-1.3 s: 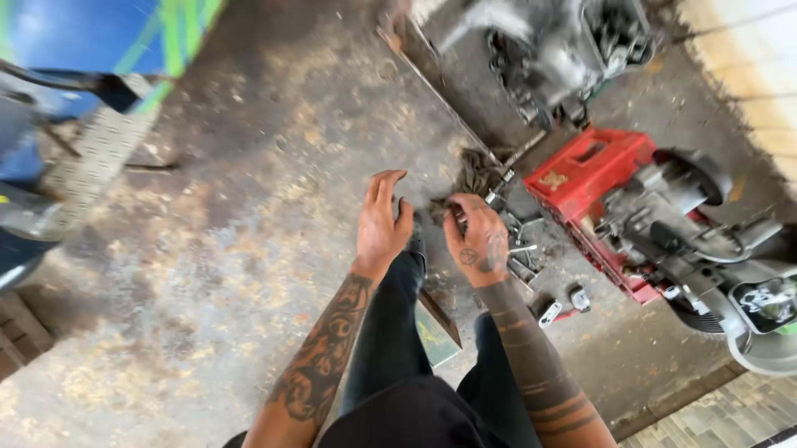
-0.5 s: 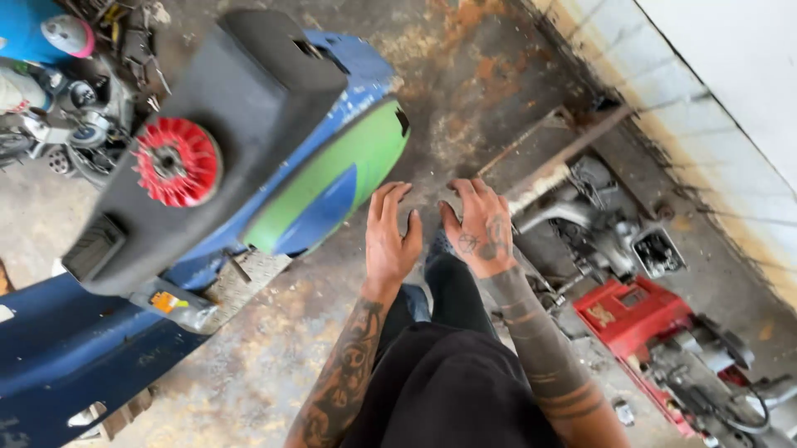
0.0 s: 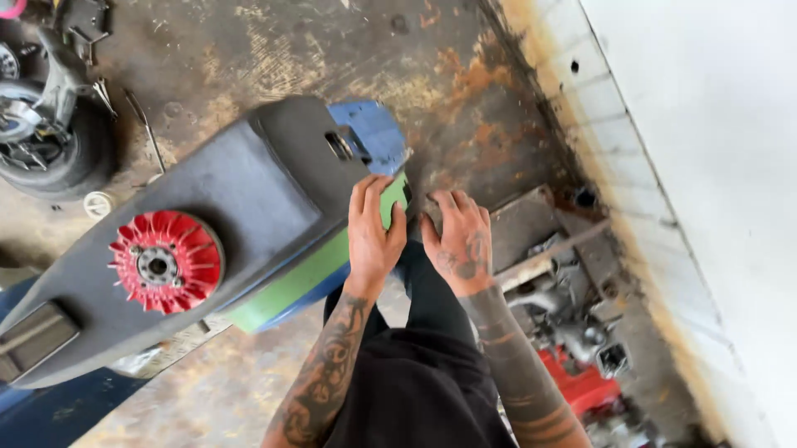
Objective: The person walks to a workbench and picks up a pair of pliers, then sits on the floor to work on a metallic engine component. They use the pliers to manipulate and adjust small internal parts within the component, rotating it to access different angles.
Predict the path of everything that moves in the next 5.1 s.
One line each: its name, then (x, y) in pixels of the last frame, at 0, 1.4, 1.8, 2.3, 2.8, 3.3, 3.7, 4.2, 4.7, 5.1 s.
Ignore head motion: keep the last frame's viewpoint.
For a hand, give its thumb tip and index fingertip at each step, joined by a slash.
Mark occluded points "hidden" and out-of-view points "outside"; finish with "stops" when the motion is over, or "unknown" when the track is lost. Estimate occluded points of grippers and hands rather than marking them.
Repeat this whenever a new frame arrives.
green and yellow handled pliers: hidden hidden hidden hidden (22, 44) (22, 44) (22, 44) (60, 53) outside outside
left hand: (397, 205)/(396, 179) outside outside outside outside outside outside/(48, 14) (87, 20)/(85, 38) (29, 3)/(42, 23) (36, 32)/(49, 54)
right hand: (421, 217)/(430, 200) outside outside outside outside outside (44, 4)/(38, 2) (80, 49)/(68, 46) outside outside/(15, 11)

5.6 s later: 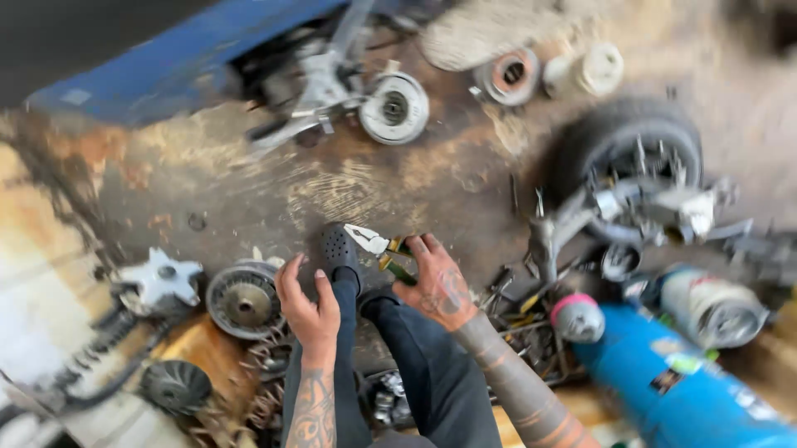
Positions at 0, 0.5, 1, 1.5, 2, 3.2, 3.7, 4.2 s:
green and yellow handled pliers: (387, 253) (151, 278) outside outside outside hidden outside outside
left hand: (314, 271)/(299, 252) (97, 337)/(72, 332) outside outside outside unknown
right hand: (395, 287)/(404, 244) (194, 301)/(204, 260) outside outside outside outside outside outside

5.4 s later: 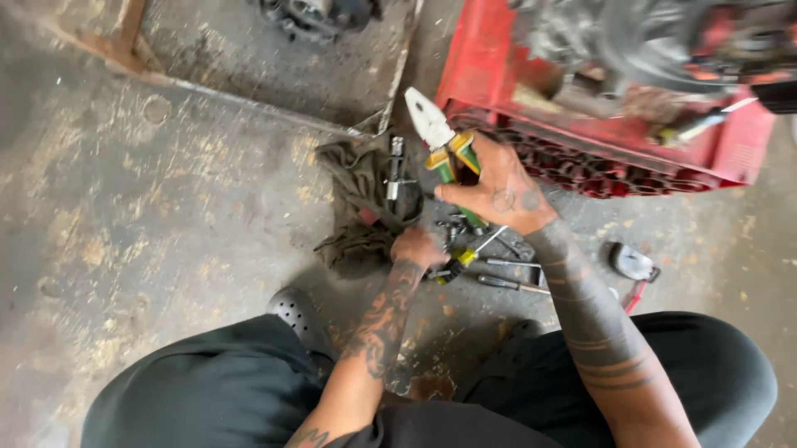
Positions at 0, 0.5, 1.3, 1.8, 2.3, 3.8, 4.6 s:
green and yellow handled pliers: (448, 151) (616, 219) outside (700, 304) (612, 331) (554, 323) (565, 342)
small silver metal engine component (selector housing): hidden (460, 224) (632, 365) (532, 245) (548, 225) (513, 232) (527, 243)
left hand: (443, 251)/(425, 236) (471, 247)/(449, 207) (661, 360)/(624, 233) (516, 175)/(543, 190) (587, 229)/(544, 150) (533, 273)/(511, 167) (556, 292)/(556, 161)
right hand: (439, 193)/(451, 161) (606, 271)/(647, 223) outside (677, 360)/(652, 303) (637, 403)/(590, 356) (618, 414)/(562, 373) (602, 430)/(532, 360)

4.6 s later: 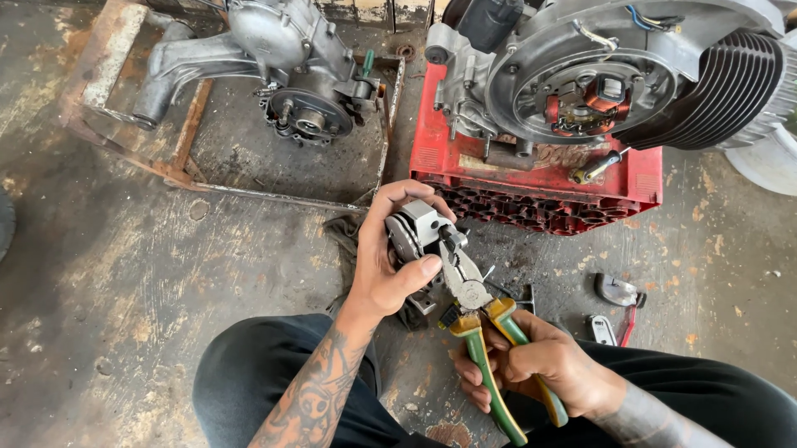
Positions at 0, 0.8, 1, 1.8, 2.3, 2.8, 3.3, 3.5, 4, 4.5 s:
green and yellow handled pliers: (483, 319) (479, 308) (481, 303) (483, 305) (527, 302) (538, 267) (545, 264) stops
small silver metal engine component (selector housing): (421, 241) (424, 238) (424, 235) (430, 236) (362, 228) (394, 246) (401, 250) (399, 241) (400, 237) (394, 241)
left hand: (435, 264)/(428, 193) (444, 255)/(434, 203) (445, 252)/(433, 200) (452, 241)/(438, 203) (351, 217)/(350, 168) (382, 248)/(366, 183) (411, 288)/(366, 200) (403, 275)/(380, 181) (370, 273)/(395, 168) (377, 234)/(383, 183)
right hand: (519, 381)/(461, 334) (506, 351)/(468, 338) (501, 345)/(468, 326) (509, 349)/(474, 334) (548, 356)/(510, 317) (550, 320)/(519, 284) (559, 320)/(532, 291) (560, 316)/(536, 293) (555, 315)/(528, 287) (558, 318)/(534, 291)

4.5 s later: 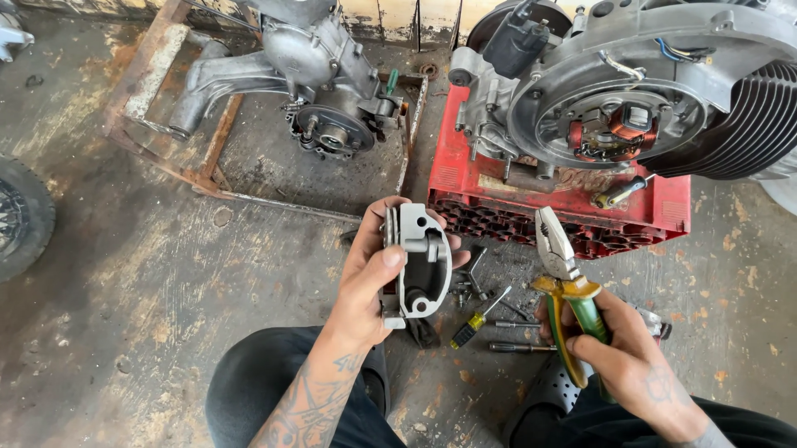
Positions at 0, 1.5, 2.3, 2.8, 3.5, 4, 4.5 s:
green and yellow handled pliers: (567, 287) (533, 296) (611, 235) (614, 288) (571, 322) (553, 316) (595, 331)
small silver metal engine component (selector housing): (417, 261) (432, 260) (438, 265) (467, 277) (476, 289) (473, 290) (472, 284)
left hand: (401, 254)/(408, 203) (430, 233)/(425, 217) (413, 233)/(432, 224) (446, 241)/(454, 235) (455, 246)/(471, 251) (458, 248)/(467, 249) (454, 246)/(464, 242)
right hand: (581, 346)/(556, 317) (586, 337)/(557, 297) (660, 266)/(707, 211) (740, 375)/outside (641, 422)/(727, 327) (613, 411)/(690, 322) outside/(701, 345)

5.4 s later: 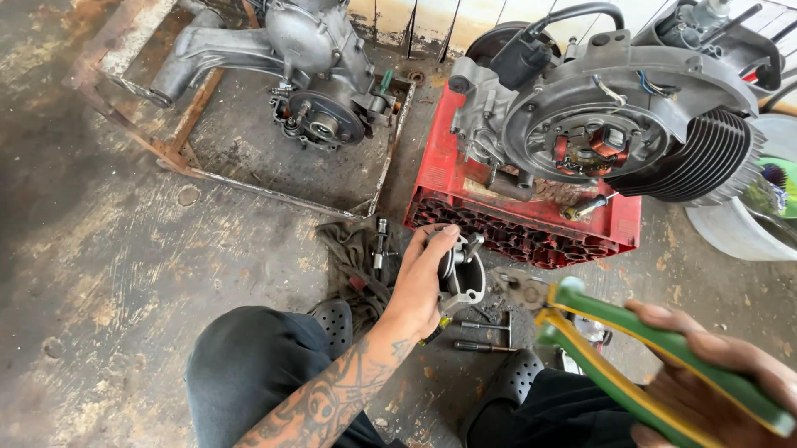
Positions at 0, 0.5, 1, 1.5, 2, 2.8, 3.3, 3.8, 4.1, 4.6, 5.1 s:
green and yellow handled pliers: (588, 326) (563, 305) (569, 307) (587, 331) (574, 324) (552, 310) (545, 315) (647, 260) (575, 263) (531, 252) (537, 254)
small silver metal engine component (selector housing): (460, 271) (469, 272) (469, 270) (460, 269) (466, 271) (467, 272) (476, 283) (455, 251) (433, 231) (379, 205) (360, 199)
left hand: (448, 234)/(455, 231) (450, 235)/(459, 234) (453, 236)/(461, 235) (450, 232)/(455, 231) (452, 234)/(456, 231) (458, 238)/(463, 237) (467, 247)/(471, 236) (432, 239)/(452, 215) (385, 191)/(458, 195) (347, 199)/(400, 170) (293, 159)/(370, 167)
right hand: (705, 393)/(704, 349) (631, 394)/(700, 314) (634, 375)/(675, 317) (643, 411)/(697, 344) (675, 405)/(705, 353) (592, 399)/(670, 325) (601, 396)/(677, 312) (763, 255)/(768, 214) (670, 250)/(661, 237) (595, 259)/(560, 252) (590, 271)/(559, 275)

